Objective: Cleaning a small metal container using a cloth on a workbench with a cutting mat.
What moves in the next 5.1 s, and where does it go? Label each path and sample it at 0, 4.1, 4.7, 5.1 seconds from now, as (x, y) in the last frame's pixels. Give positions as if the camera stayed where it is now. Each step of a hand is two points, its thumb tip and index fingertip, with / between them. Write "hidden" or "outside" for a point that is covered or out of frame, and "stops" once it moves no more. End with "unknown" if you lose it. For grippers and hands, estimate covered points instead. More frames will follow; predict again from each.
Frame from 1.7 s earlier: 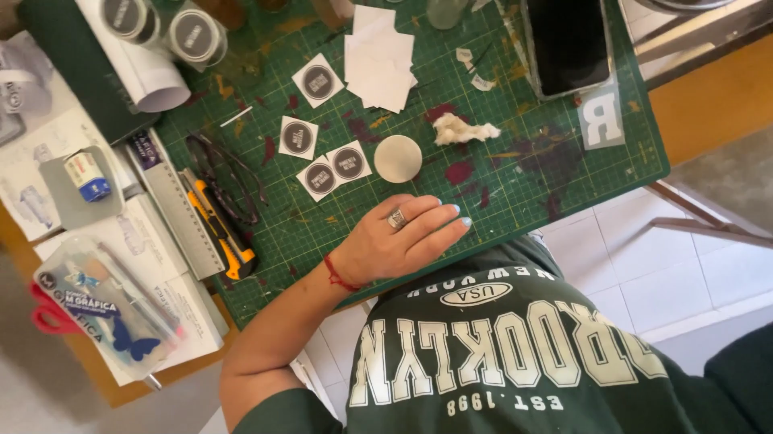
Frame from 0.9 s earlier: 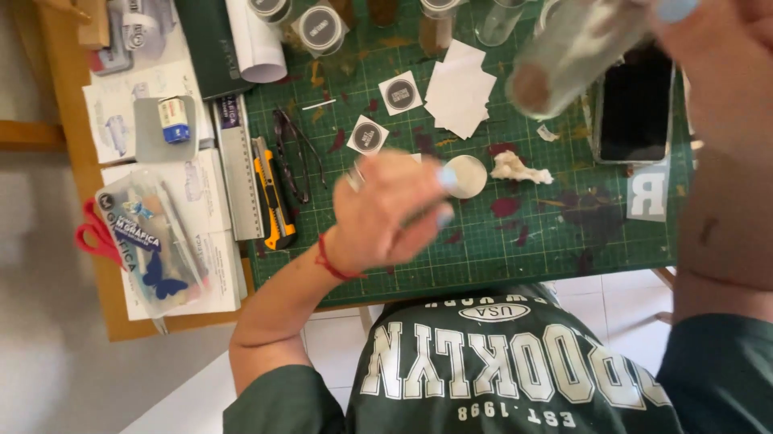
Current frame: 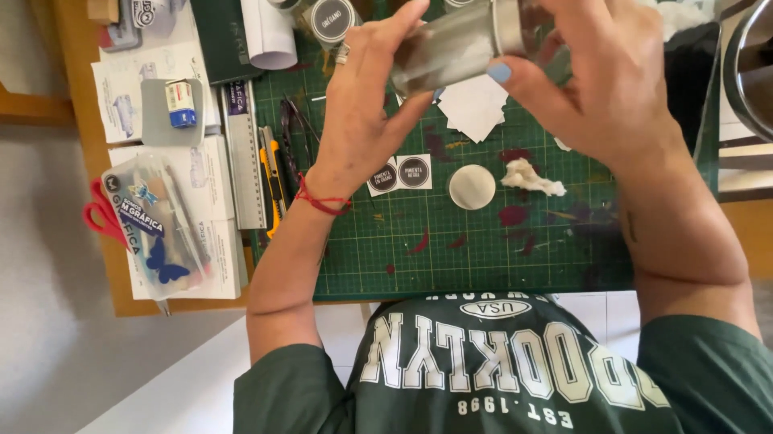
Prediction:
glass spice jar with metal lid and a little brown spice: (461, 46) (421, 126) (344, 129) (368, 125)
left hand: (427, 86)/(416, 5) (421, 146)/(436, 100) (367, 130)/(367, 91) (388, 128)/(378, 104)

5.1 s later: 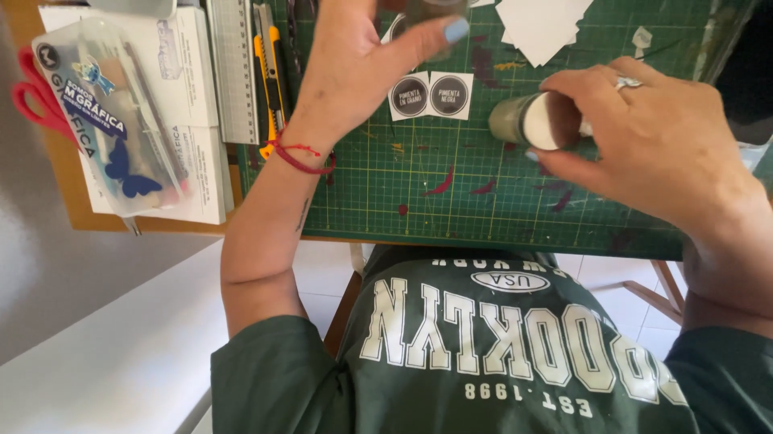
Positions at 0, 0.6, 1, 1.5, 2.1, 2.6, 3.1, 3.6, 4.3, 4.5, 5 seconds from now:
glass spice jar with metal lid and a little brown spice: (432, 18) (515, 71) (527, 101) (528, 103) (534, 100) (532, 104) (529, 101) (527, 102) (530, 103) (532, 99) (534, 98)
glass spice jar with metal lid and beige powder: (535, 121) (646, 47) (667, 35) stops
crumpled white cleaning cloth wad: (596, 123) (596, 123) (579, 112) (551, 66) (545, 114) (558, 61) (555, 87) (554, 82) (563, 62) (539, 106) (537, 109)
left hand: (464, 26)/outside (516, 108)/(530, 39) (520, 136)/(540, 71) (538, 136)/(543, 63) (535, 136)/(547, 67) (540, 135)/(545, 67) (540, 135)/(548, 69) (540, 135)/(545, 70) (537, 134)/(543, 66) (537, 133)/(542, 74) (536, 132)/(545, 72)
right hand: (548, 146)/(561, 86) (647, 72)/(696, 73) (584, 132)/(599, 116) (559, 78)/(558, 75) (554, 128)/(558, 129) (549, 88)/(562, 89) (556, 86)/(555, 99) (551, 83)/(559, 93) (574, 62)/(568, 87) (534, 104)/(538, 110) (536, 109)/(537, 117)

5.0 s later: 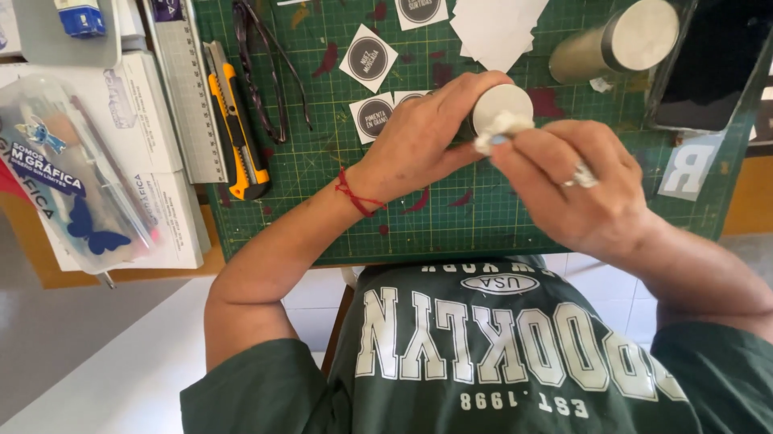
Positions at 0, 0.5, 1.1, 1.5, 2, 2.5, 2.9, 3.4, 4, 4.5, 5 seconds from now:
glass spice jar with metal lid and a little brown spice: (498, 111) (499, 120) (499, 113) (496, 117) (493, 121) (498, 127) stops
crumpled white cleaning cloth wad: (500, 130) (514, 84) (499, 136) (531, 140) (565, 145) (552, 140) (559, 143) stops
Nuez Moscada label sticker: (368, 58) (368, 58) (368, 58) (368, 58) (368, 58) (368, 58) (368, 58) (377, 67) (388, 79) (581, 69) (607, 7)
left hand: (504, 143)/(505, 86) (508, 147)/(505, 82) (495, 137)/(503, 83) (491, 124)/(501, 86) (502, 153)/(500, 88) (401, 61)/outside (383, 68)/(358, 42) (390, 68)/(356, 23) (395, 47)/(388, 41) (498, 34)/outside (510, 42)/(518, 15)
right hand: (500, 125)/(502, 134) (535, 89)/(525, 80) (502, 137)/(493, 143) (502, 113)/(486, 127) (573, 116)/(574, 112) (574, 127)/(575, 116) (598, 119)/(602, 101) (603, 95)/(609, 71) (544, 61)/(549, 44) (553, 58)/(554, 88) (579, 37)/(604, 9)

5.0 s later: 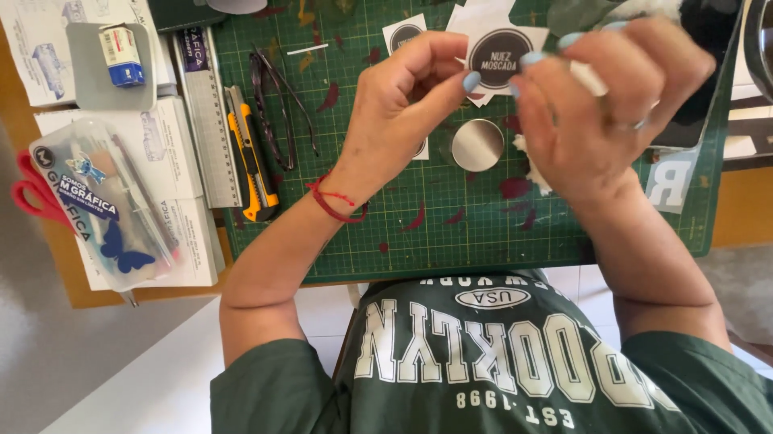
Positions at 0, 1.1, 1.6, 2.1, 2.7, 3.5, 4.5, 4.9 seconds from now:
Nuez Moscada label sticker: (501, 59) (542, 30) (541, 32) (539, 33) (546, 18) (550, 24) (561, 19) (560, 18)
left hand: (476, 79)/(481, 58) (490, 115)/(507, 49) (497, 126)/(510, 53) (497, 127)/(508, 54) (494, 126)/(512, 59) (496, 124)/(519, 62) (510, 138)/(524, 59) (511, 135)/(520, 55)
right hand: (526, 74)/(547, 51) (525, 66)/(524, 64) (533, 65)/(523, 62) (527, 70)/(524, 65) (528, 66)/(524, 65) (535, 62)/(523, 60) (541, 64)/(540, 59) (537, 63)/(536, 62)

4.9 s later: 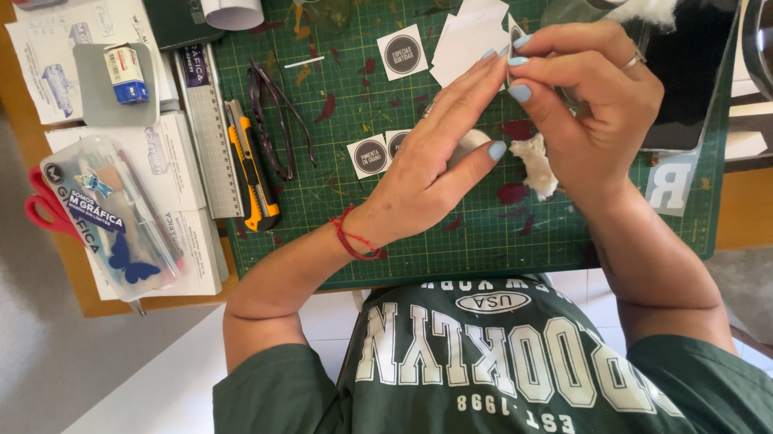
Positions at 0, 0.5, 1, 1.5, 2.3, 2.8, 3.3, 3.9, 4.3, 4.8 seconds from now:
Nuez Moscada label sticker: (513, 45) (522, 46) (499, 79) (494, 79) (479, 85) (480, 86) (481, 87) (482, 88) (482, 88) (485, 97)
left hand: (498, 144)/(503, 66) (495, 142)/(509, 69) (477, 116)/(489, 86) (483, 116)/(486, 99) (476, 107)/(481, 102) stops
right hand: (519, 74)/(519, 73) (523, 72)/(522, 71) (503, 82)/(510, 80) (502, 87)/(502, 80) (496, 100)/(493, 97) (495, 106)/(494, 99) stops

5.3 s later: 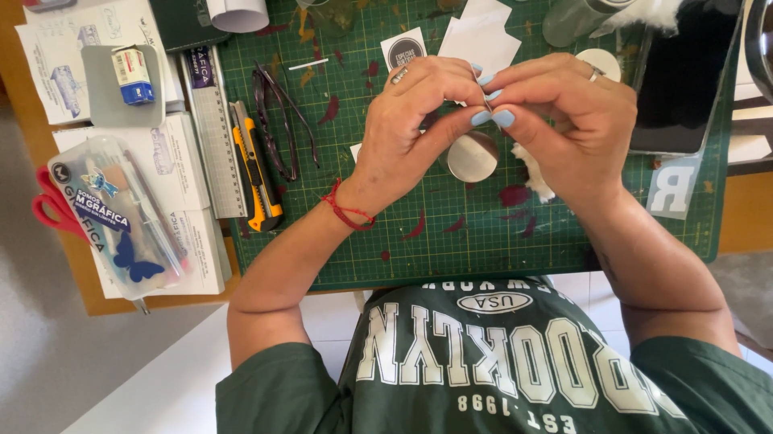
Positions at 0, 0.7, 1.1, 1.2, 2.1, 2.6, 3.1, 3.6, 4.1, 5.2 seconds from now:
Nuez Moscada label sticker: (487, 99) (489, 104) (492, 109) (492, 109) (494, 112) (494, 113) (491, 112) (494, 114) stops
left hand: (478, 109)/(483, 106) (480, 113)/(485, 109) (483, 114)/(485, 113) (482, 115)/(485, 115) (477, 113)/(486, 111) (479, 114)/(485, 114) (481, 111)/(484, 113) (482, 114)/(486, 114) (483, 117)/(488, 116) (491, 127)/(490, 121)

